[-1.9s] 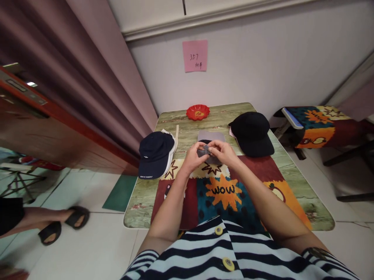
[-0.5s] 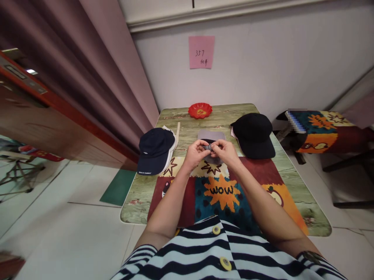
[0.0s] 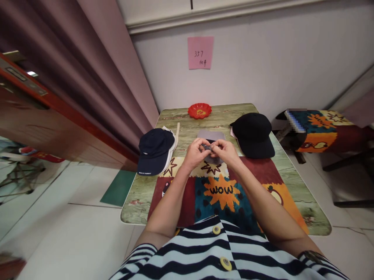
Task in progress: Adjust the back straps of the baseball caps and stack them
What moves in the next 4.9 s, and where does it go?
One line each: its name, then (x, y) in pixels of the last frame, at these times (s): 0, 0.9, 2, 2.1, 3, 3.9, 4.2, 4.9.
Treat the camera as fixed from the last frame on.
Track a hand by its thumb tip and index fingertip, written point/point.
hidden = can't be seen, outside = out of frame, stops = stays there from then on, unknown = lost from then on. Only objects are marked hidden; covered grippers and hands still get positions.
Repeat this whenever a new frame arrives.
left hand: (209, 152)/(209, 147) (209, 151)/(208, 147) (205, 145)/(202, 150) (204, 144)/(201, 149) (205, 145)/(202, 150) (207, 148)/(206, 147) (205, 149)/(203, 152) (198, 154)/(201, 151)
right hand: (210, 147)/(211, 149) (206, 147)/(211, 147) (205, 149)/(204, 145) (205, 149)/(205, 145) (205, 151)/(202, 145) (208, 150)/(206, 143) (214, 151)/(217, 155) (227, 153)/(220, 150)

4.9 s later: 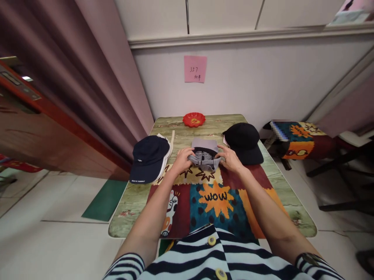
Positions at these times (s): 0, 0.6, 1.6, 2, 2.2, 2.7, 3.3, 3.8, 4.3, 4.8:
gray "Always" baseball cap: (205, 156) (199, 165) (250, 112) (246, 134) (245, 136) stops
navy blue baseball cap: (149, 157) (149, 157) (149, 157) (149, 157) (149, 157) (149, 157) (149, 157) (154, 158) (154, 158) (163, 143)
left hand: (194, 161)/(196, 158) (174, 148)/(192, 147) (200, 164)/(204, 166) (202, 166)/(205, 166) (202, 167)/(205, 166) (202, 167)/(205, 166) (198, 164)/(198, 165) (149, 146)/(146, 146) (143, 143)/(143, 144) (155, 133)/(153, 136)
right hand: (221, 160)/(215, 157) (212, 149)/(209, 149) (265, 129)/(265, 127) (260, 145)/(260, 144) (259, 146)/(259, 146) (244, 147)/(263, 141) (233, 149)/(254, 140) (199, 164)/(201, 159) (201, 164)/(200, 160) (200, 153)/(195, 152)

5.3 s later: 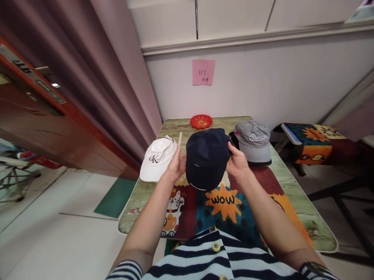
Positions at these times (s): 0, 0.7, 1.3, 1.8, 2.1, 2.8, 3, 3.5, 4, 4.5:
left hand: (181, 144)/(190, 149) (191, 144)/(193, 143) (201, 158)/(200, 155) (203, 160)/(202, 159) (201, 160)/(204, 159) (206, 160)/(203, 159) (207, 160)/(202, 161) (201, 155)/(198, 157) stops
right hand: (225, 143)/(218, 141) (233, 144)/(227, 142) (220, 161)/(219, 159) (216, 157)/(215, 157) (218, 153)/(215, 152) (207, 155)/(206, 158) (207, 156)/(206, 157) (216, 150)/(214, 153) (208, 159)/(208, 163) (208, 160)/(207, 161)

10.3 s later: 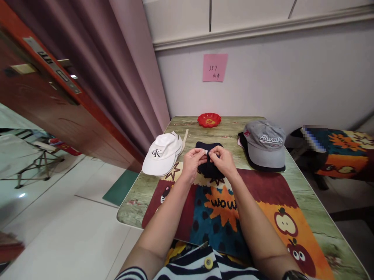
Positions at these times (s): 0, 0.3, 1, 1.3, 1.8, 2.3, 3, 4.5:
left hand: (207, 151)/(204, 152) (206, 153)/(203, 155) (205, 158)/(202, 159) (209, 160)/(206, 159) (208, 159)/(204, 160) (210, 161)/(205, 161) (207, 161)/(203, 156) (206, 163)/(204, 162)
right hand: (210, 154)/(211, 157) (208, 157)/(209, 159) (213, 162)/(214, 161) (210, 161)/(211, 162) (218, 164)/(217, 164) (220, 155)/(218, 159) (215, 164)/(214, 164) (218, 168)/(217, 161)

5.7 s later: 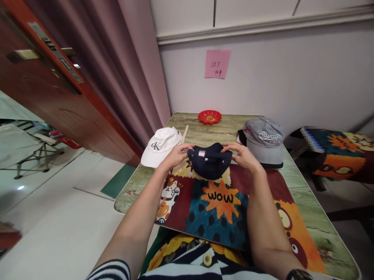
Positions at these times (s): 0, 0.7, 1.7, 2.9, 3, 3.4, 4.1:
navy blue baseball cap: (209, 161) (209, 155) (205, 146) (268, 132) (268, 132) (265, 132) (265, 134)
left hand: (193, 155)/(194, 152) (179, 140)/(195, 135) (180, 139)/(194, 133) (205, 157)/(205, 158) (205, 158)/(205, 159) stops
right hand: (227, 155)/(221, 152) (228, 138)/(227, 136) (224, 135)/(217, 137) (282, 145)/(284, 149) (281, 144)/(285, 148) (276, 146)/(283, 149) (279, 150)/(288, 152)

